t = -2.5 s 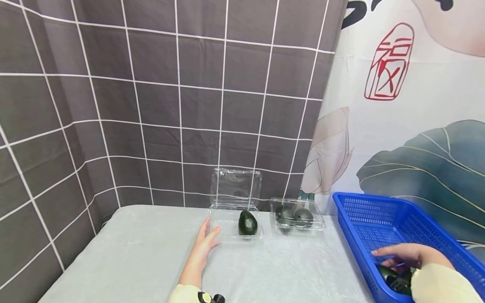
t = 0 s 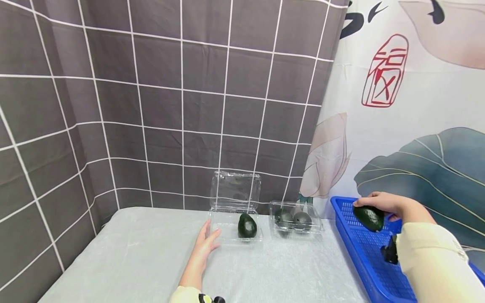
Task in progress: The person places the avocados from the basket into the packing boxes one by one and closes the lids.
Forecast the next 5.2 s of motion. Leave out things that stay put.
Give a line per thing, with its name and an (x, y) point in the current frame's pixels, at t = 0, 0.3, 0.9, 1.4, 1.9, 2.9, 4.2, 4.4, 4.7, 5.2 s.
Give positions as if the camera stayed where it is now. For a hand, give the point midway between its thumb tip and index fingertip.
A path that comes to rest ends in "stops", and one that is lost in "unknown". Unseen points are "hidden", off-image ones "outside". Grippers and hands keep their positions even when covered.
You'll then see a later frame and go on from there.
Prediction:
dark green avocado: (368, 217) (358, 212) (339, 202) (314, 198) (296, 193) (271, 185) (226, 213) (225, 222) stops

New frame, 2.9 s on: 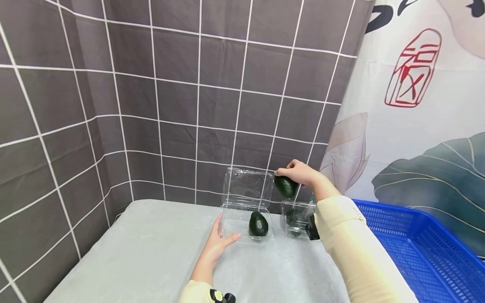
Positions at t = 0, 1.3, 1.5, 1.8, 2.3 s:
dark green avocado: (286, 185) (239, 211) (237, 220) stops
left hand: (232, 226) (222, 217) stops
right hand: (285, 173) (240, 199) (237, 209) (238, 214) (270, 187)

